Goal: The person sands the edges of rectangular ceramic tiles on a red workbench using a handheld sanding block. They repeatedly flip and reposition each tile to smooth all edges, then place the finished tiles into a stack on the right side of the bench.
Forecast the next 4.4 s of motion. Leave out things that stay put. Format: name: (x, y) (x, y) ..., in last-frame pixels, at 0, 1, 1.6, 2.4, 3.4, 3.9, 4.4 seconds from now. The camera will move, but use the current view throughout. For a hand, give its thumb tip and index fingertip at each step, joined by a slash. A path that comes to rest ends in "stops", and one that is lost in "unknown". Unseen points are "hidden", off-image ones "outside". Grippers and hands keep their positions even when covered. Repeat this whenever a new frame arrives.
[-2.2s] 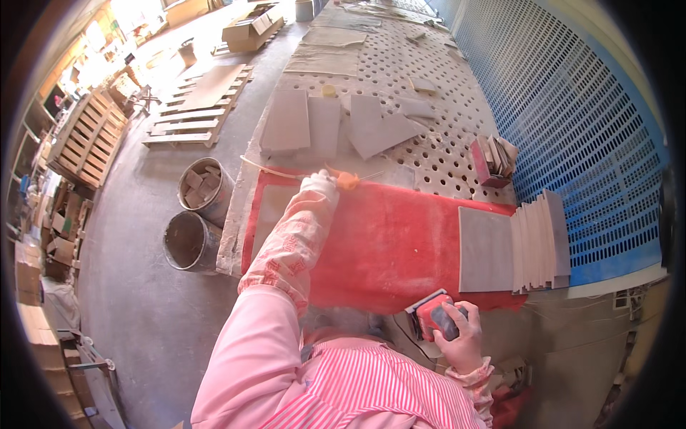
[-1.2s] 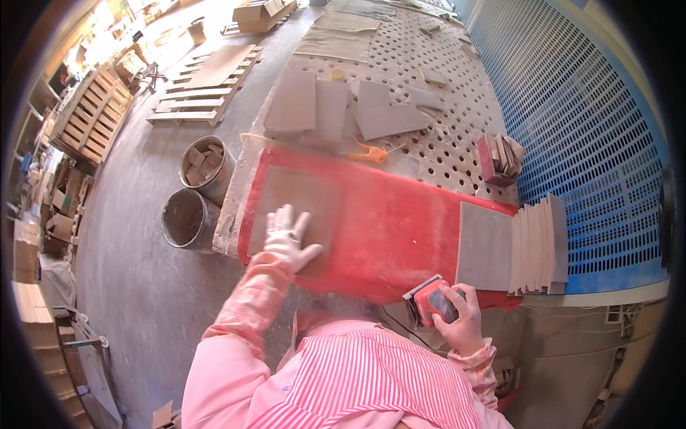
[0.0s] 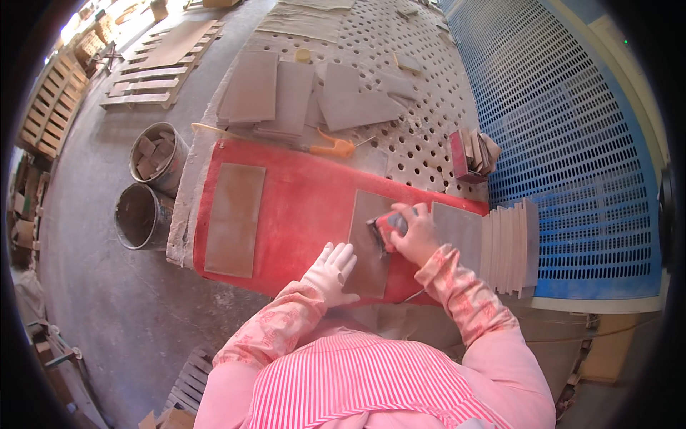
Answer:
red handheld sander: (387, 228) (397, 201) (367, 184) (386, 226) (390, 187) (365, 207) (381, 224)
gray rectangular tile: (370, 245) (372, 239) (371, 238) (369, 237) (349, 238) (349, 233) (353, 234)
right hand: (393, 233)/(395, 207) (399, 198)/(410, 177) (375, 186)/(370, 161) (390, 227)/(401, 204) (353, 291)/(358, 265) (353, 288)/(357, 263) (356, 288)/(360, 269)

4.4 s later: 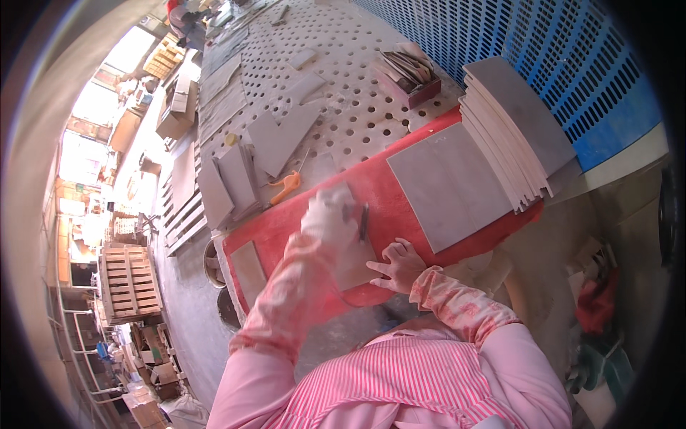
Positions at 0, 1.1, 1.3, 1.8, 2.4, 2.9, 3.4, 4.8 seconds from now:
red handheld sander: (349, 220) (334, 199) (334, 180) (341, 187) (358, 252) (305, 184) (363, 255) (311, 218)
gray rectangular tile: (346, 239) (344, 239) (346, 241) (348, 238) (336, 232) (353, 226) stops
left hand: (349, 222)/(345, 197) (332, 193)/(326, 171) (332, 176)/(325, 158) (337, 181)/(331, 163) (357, 259)/(342, 240) (367, 281)/(353, 260) (368, 282)/(359, 268) (354, 272)/(351, 276)
right hand: (375, 283)/(370, 264) (374, 280)/(369, 264) (376, 280)/(371, 264) (375, 279)/(370, 263) (351, 259)/(356, 224) (297, 180)/(294, 155) (374, 261)/(358, 237) (310, 215)/(295, 198)

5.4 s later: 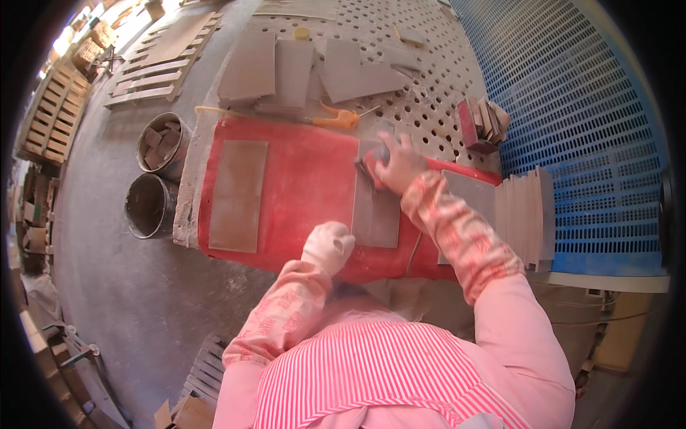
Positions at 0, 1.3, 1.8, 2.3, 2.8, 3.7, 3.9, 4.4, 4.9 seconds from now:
red handheld sander: (374, 165) (350, 230) (361, 234) (342, 239) (345, 245) (385, 248) (383, 250) (398, 237) (392, 241)
left hand: (345, 234)/(342, 235) (365, 187)/(373, 153) (364, 187)/(374, 153) (359, 177)/(368, 154) (361, 185)/(369, 151) (360, 187)/(367, 149) (362, 187)/(368, 150) (361, 188)/(369, 154) (354, 180)/(365, 157)
right hand: (374, 161)/(381, 135) (354, 237)/(345, 216) (366, 249)/(355, 223) (342, 250)/(336, 227) (345, 260)/(338, 241) (386, 266)/(381, 242) (383, 266)/(378, 244) (398, 251)/(392, 225) (393, 256)/(384, 233)

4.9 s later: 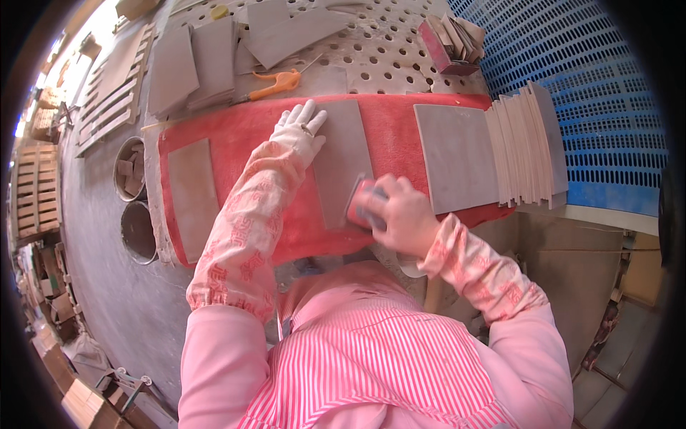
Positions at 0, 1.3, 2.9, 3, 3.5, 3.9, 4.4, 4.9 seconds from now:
red handheld sander: (367, 205) (346, 118) (359, 162) (357, 152) (290, 131) (348, 213) (421, 184) (426, 207)
gray rectangular tile: (343, 162) (344, 162) (341, 157) (342, 157) (342, 163) (339, 149) (342, 141) (318, 168)
left hand: (317, 142)/(322, 114) (338, 224)/(325, 186) (335, 226)/(332, 213) (334, 224)/(333, 213) (321, 201)/(318, 190) (294, 186)/(289, 181) (381, 172)/(367, 139) (324, 251)/(326, 214)
right hand: (373, 222)/(355, 199) (347, 113)/(344, 82) (366, 172)/(361, 140) (362, 153)/(359, 122) (289, 127)/(274, 104) (357, 214)/(330, 188) (434, 193)/(431, 153) (436, 219)/(440, 181)

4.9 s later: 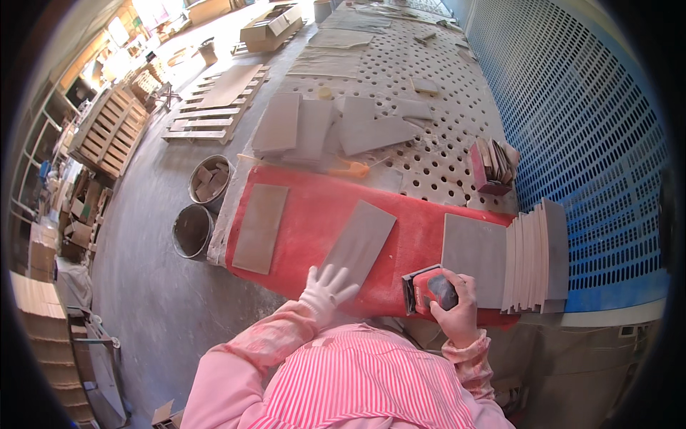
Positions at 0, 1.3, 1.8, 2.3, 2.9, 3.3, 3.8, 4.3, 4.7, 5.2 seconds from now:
red handheld sander: (429, 291) (365, 239) (382, 229) (387, 195) (368, 200) (390, 238) (389, 209) (381, 204) (386, 227) (348, 224)
gray rectangular tile: (359, 243) (376, 256) stops
left hand: (340, 308)/(353, 281) (357, 306)/(356, 277) (354, 301)/(361, 269) (355, 300)/(362, 266) (357, 297)/(362, 264) (358, 297)/(359, 264) (353, 298)/(353, 264) (351, 295)/(350, 262) (356, 295)/(353, 264) (357, 295)/(355, 269)
right hand: (435, 304)/(444, 272) (367, 236)/(367, 214) (386, 227)/(382, 204) (386, 192)/(396, 174) (370, 198)/(376, 178) (394, 237)/(399, 214) (386, 208)/(384, 190) (379, 199)/(383, 185) (385, 225)/(389, 205) (352, 219)/(353, 200)

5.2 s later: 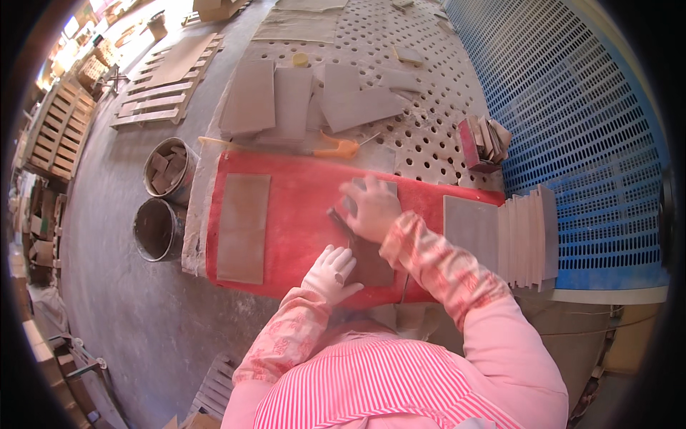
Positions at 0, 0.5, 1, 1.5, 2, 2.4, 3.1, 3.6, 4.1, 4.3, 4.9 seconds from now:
red handheld sander: (345, 212) (380, 239) (380, 162) (368, 246) (369, 196) (357, 214) (357, 212) (363, 238) (367, 212) (339, 238) (346, 262)
gray rectangular tile: (373, 238) (374, 229) (371, 229) (375, 220) (368, 229) (367, 228) (367, 227) (371, 222) (378, 230) (378, 230) (375, 221)
left hand: (358, 286)/(352, 258) (357, 283)/(352, 260) (353, 281)/(349, 260) (378, 259)/(370, 224) (366, 201)/(374, 174) (355, 213)/(361, 182) (355, 209)/(360, 182) (361, 240)/(366, 208) (319, 263)/(314, 247) (305, 227)/(302, 212) (359, 204)/(365, 179)
right hand: (349, 207)/(349, 185) (386, 240)/(386, 215) (383, 159)/(385, 138) (390, 265)/(389, 252) (374, 284)/(370, 268) (373, 284)/(367, 270) (372, 282)/(367, 268) (377, 280)/(374, 265) (360, 217)/(366, 187) (344, 247)/(335, 221) (351, 274)/(345, 254)

